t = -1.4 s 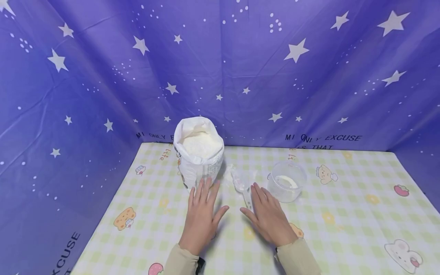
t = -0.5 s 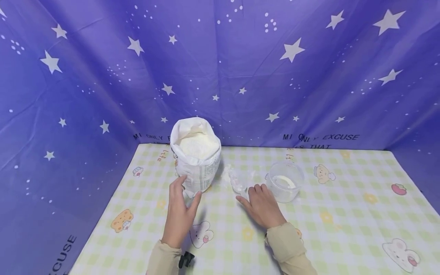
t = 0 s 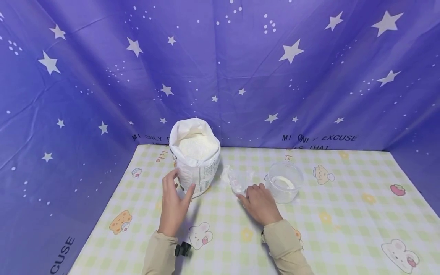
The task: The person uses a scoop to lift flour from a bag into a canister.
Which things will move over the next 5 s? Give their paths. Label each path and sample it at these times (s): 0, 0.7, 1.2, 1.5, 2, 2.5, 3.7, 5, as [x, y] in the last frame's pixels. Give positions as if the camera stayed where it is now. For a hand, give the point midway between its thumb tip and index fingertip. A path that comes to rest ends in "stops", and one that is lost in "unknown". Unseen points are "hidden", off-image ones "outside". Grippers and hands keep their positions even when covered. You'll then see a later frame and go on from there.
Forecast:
translucent plastic scoop: [239, 184] [237, 185] [237, 183] [237, 182] [236, 180] [242, 171] [233, 145] [215, 145]
right hand: [249, 200] [252, 198] [252, 192] [249, 187] [249, 179] [263, 168] [255, 145] [232, 142]

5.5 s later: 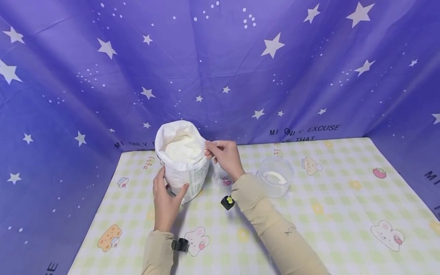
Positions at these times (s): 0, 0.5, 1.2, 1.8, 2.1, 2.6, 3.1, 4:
translucent plastic scoop: [195, 150] [185, 151] [191, 151] [193, 148] [194, 147] [196, 147] [203, 146] [230, 148]
right hand: [210, 145] [197, 149] [207, 147] [213, 144] [215, 144] [217, 144] [226, 143] [256, 146]

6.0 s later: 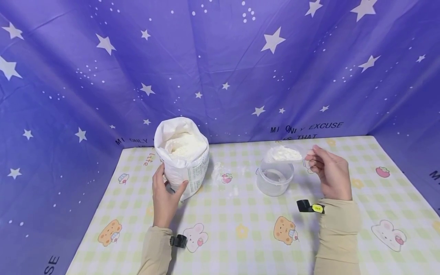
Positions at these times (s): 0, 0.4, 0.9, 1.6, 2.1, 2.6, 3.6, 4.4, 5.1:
translucent plastic scoop: [287, 156] [290, 159] [292, 161] [290, 163] [290, 162] [292, 161] [250, 136] [215, 135] [205, 138]
right hand: [317, 149] [317, 150] [316, 150] [313, 151] [313, 151] [314, 150] [273, 125] [233, 125] [219, 131]

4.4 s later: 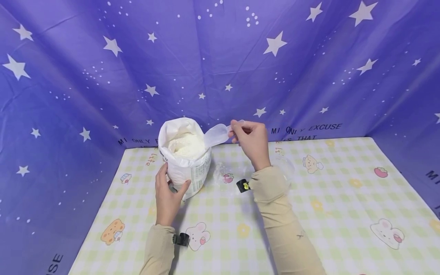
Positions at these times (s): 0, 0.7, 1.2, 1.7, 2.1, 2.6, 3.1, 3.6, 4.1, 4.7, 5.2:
translucent plastic scoop: [218, 135] [209, 138] [209, 139] [206, 139] [200, 143] [194, 145] [190, 145] [191, 145] [193, 146] [194, 145] [196, 145]
right hand: [236, 125] [222, 131] [223, 130] [220, 131] [213, 136] [206, 140] [200, 141] [203, 140] [206, 139] [212, 140] [217, 139]

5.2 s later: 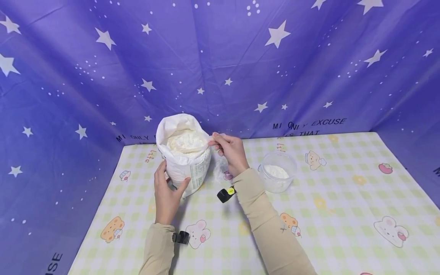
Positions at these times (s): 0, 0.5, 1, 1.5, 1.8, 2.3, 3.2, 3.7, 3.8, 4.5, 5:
translucent plastic scoop: [195, 142] [202, 141] [212, 141] [225, 139] [234, 139] [251, 141] [281, 143] [292, 149] [294, 150] [296, 156] [296, 158]
right hand: [217, 136] [224, 136] [235, 137] [251, 137] [260, 137] [280, 141] [312, 142] [322, 145] stops

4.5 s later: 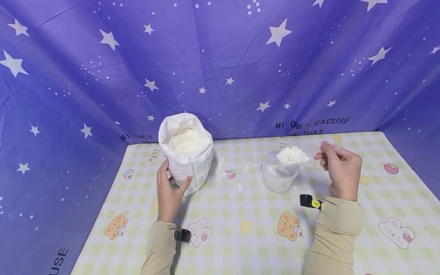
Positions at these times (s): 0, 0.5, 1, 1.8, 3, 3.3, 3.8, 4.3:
translucent plastic scoop: [298, 156] [298, 158] [299, 157] [304, 152] [245, 131] [229, 130] [209, 131] [201, 134]
right hand: [326, 145] [323, 145] [325, 147] [330, 142] [265, 129] [247, 127] [225, 129] [213, 129]

